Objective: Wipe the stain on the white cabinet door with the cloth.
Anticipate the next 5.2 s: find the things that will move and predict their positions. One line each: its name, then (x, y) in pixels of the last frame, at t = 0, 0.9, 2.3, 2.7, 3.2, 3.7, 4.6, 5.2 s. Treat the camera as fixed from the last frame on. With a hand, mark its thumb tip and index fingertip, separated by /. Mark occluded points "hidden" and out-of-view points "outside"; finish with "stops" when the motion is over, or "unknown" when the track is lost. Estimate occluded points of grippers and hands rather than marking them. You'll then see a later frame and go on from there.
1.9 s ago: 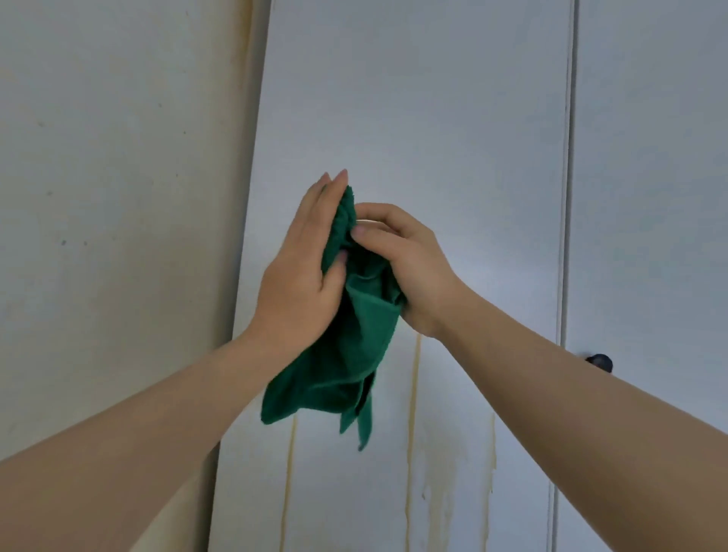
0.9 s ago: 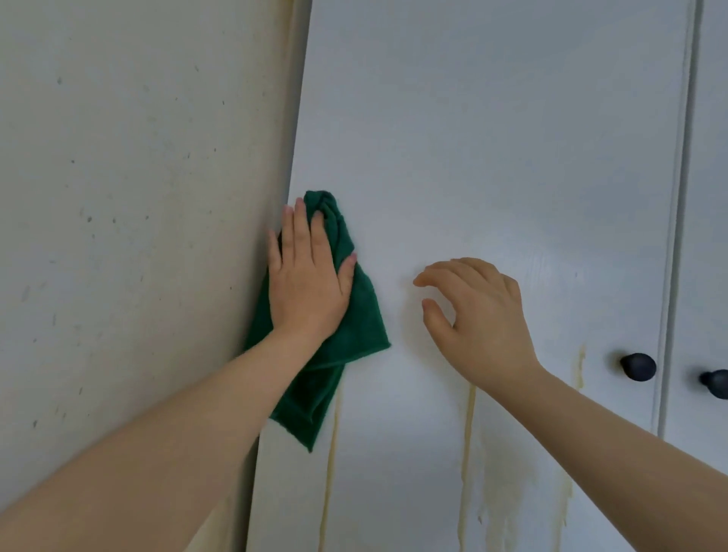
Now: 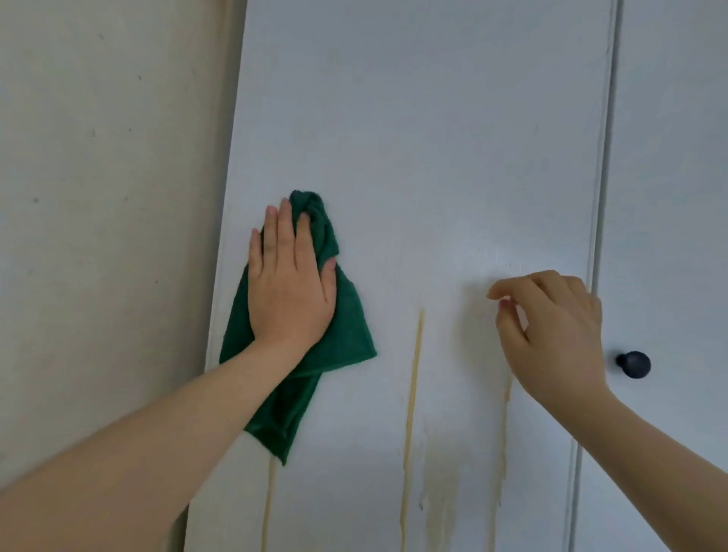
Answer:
green cloth: (301, 324) (349, 328) (416, 351) (399, 370) (418, 468) outside outside outside
left hand: (323, 250)/(289, 216) (406, 283)/(389, 235) (477, 310)/(467, 262) (462, 332)/(461, 286) (480, 451)/(496, 413) (485, 549)/(512, 517) outside outside
right hand: (516, 301)/(490, 294) (550, 346)/(557, 353) (572, 347)/(548, 335) (584, 378)/(549, 326) (562, 422)/(551, 397) (549, 454)/(530, 444) (551, 462)/(531, 463) (547, 466)/(527, 464)

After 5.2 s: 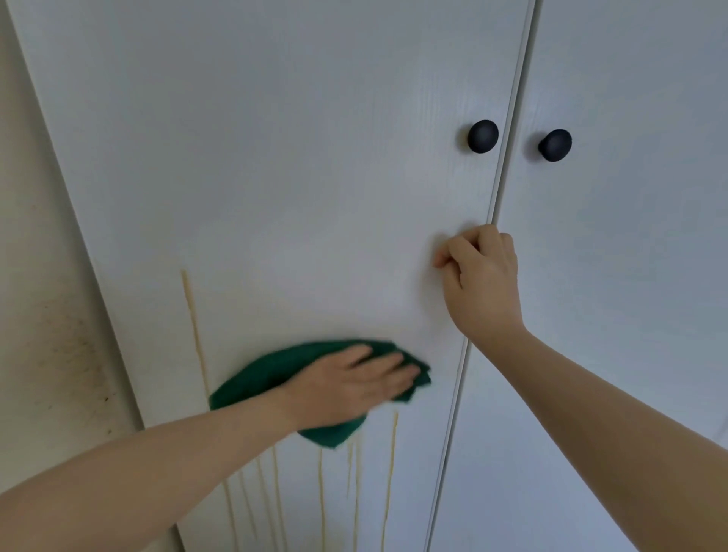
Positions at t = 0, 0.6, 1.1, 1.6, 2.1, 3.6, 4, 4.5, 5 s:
green cloth: (321, 387) (201, 330) (173, 371) (188, 388) (199, 422) (258, 421) (307, 433) (324, 447) (327, 459)
left hand: (383, 379)/(404, 368) (271, 309)/(298, 290) (221, 343)/(249, 322) (245, 355)/(265, 329) (253, 405)/(285, 384) (314, 399)/(342, 380) (350, 428)/(387, 412) (370, 449)/(400, 433) (379, 454)/(405, 438)
right hand: (458, 262)/(441, 264) (342, 265)/(330, 267) (328, 258)/(316, 260) (330, 275)/(315, 267) (351, 296)/(331, 259) (414, 354)/(401, 299) (437, 360)/(428, 305) (451, 393)/(448, 337) (449, 413)/(442, 364)

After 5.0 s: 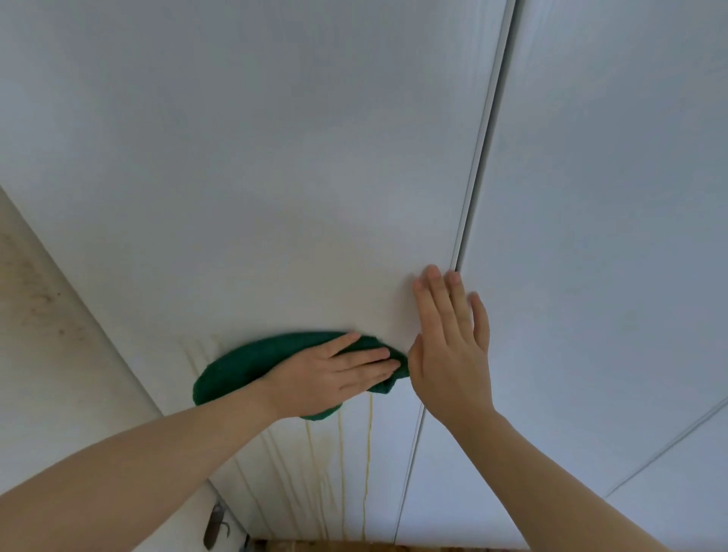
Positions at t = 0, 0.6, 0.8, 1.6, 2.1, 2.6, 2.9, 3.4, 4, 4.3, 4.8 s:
green cloth: (298, 371) (300, 375) (302, 378) (291, 386) (299, 366) (374, 335) (307, 372) (204, 384) (170, 376) (209, 403) (248, 399)
left hand: (356, 369)/(386, 354) (353, 360)/(382, 343) (350, 357)/(378, 341) (347, 357)/(337, 317) (364, 336)/(361, 299) (449, 329)/(474, 298) (374, 356)/(387, 329) (200, 337)/(156, 312) (193, 326)/(153, 294) (263, 362)/(245, 329) (305, 372)/(305, 346)
right hand: (434, 329)/(428, 272) (407, 352)/(407, 314) (410, 351)/(403, 312) (399, 332)/(409, 291) (403, 333)/(411, 295) (506, 330)/(517, 297) (431, 360)/(419, 332) (311, 327)/(307, 290) stops

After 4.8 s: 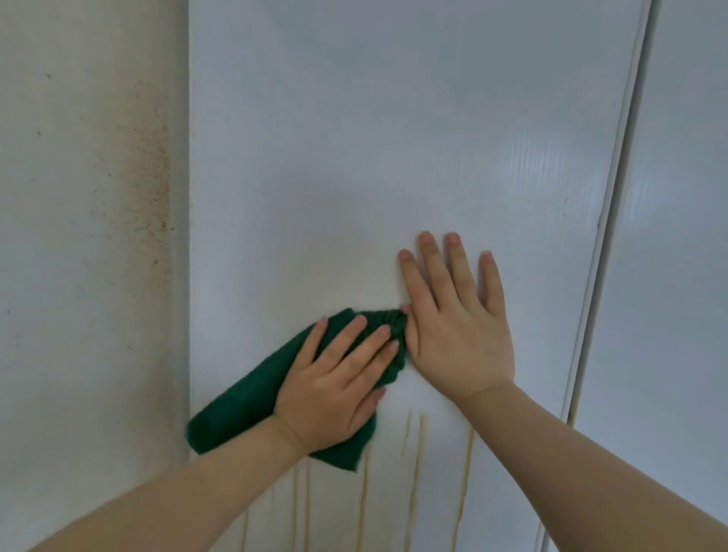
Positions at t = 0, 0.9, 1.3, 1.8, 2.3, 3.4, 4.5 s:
green cloth: (309, 389) (348, 323) (385, 435) outside outside outside (484, 464)
left hand: (386, 373)/(395, 330) (400, 270)/(402, 228) (413, 354)/(447, 317) (470, 399)/(457, 355) (389, 496)/(394, 408) (382, 529)/(375, 450) (349, 518)/(340, 436)
right hand: (410, 297)/(414, 245) (516, 323)/(507, 277) (511, 380)/(506, 343) (560, 484)/(536, 390) (524, 514)/(479, 474) outside/(459, 541) (472, 437)/(439, 391)

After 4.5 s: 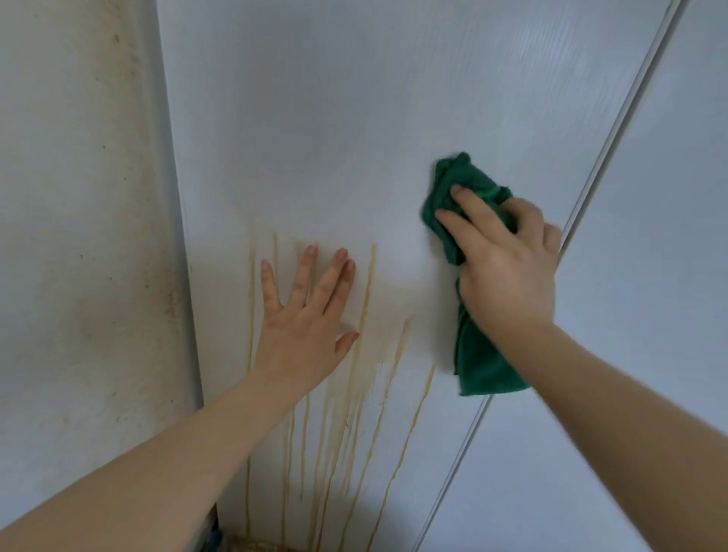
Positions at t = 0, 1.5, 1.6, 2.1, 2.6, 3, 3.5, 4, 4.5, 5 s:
green cloth: (483, 273) (444, 345) (446, 295) (380, 276) (355, 272) (344, 268) (332, 248) (333, 295) (342, 298) (336, 301)
left hand: (350, 330)/(343, 261) (299, 327)/(304, 264) (298, 327)/(302, 264) (254, 319)/(240, 250) (232, 327)/(220, 247) (239, 323)/(223, 250) (218, 329)/(212, 249) (215, 303)/(197, 237) (209, 288)/(170, 224) (187, 294)/(188, 233)
right hand: (477, 250)/(447, 213) (411, 306)/(383, 298) (424, 255)/(395, 235) (386, 252)/(357, 210) (349, 247)/(321, 214) (340, 235)/(310, 208) (316, 214)/(291, 190) (288, 278)/(272, 266) (283, 290)/(272, 291) (270, 299)/(272, 302)

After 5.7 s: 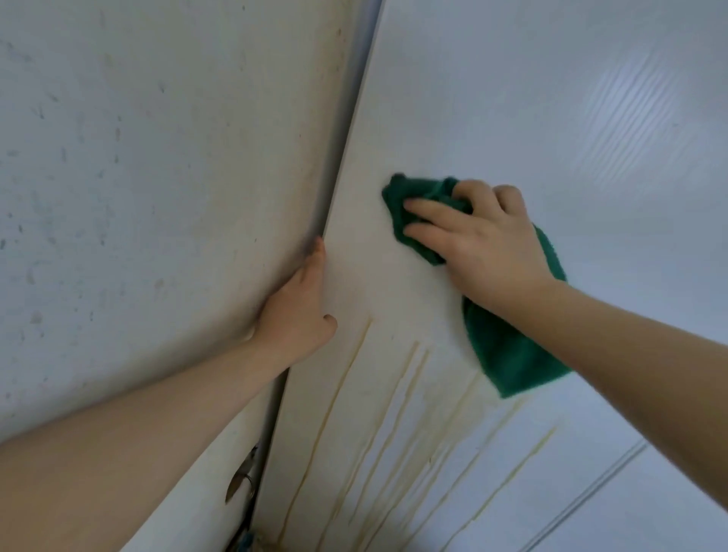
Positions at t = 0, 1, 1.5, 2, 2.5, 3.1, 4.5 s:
green cloth: (487, 279) (571, 390) (599, 455) (591, 533) outside outside (495, 525)
left hand: (333, 310)/(316, 230) (409, 375)/(451, 321) (441, 395)/(481, 340) (447, 402)/(481, 347) (459, 425)/(481, 368) (434, 458)/(403, 402) (416, 461)/(371, 426)
right hand: (441, 231)/(417, 230) (557, 351)/(520, 332) (584, 423)/(534, 396) (582, 503)/(529, 465) (554, 530)/(516, 492) (528, 522)/(503, 483) (495, 485)/(462, 461)

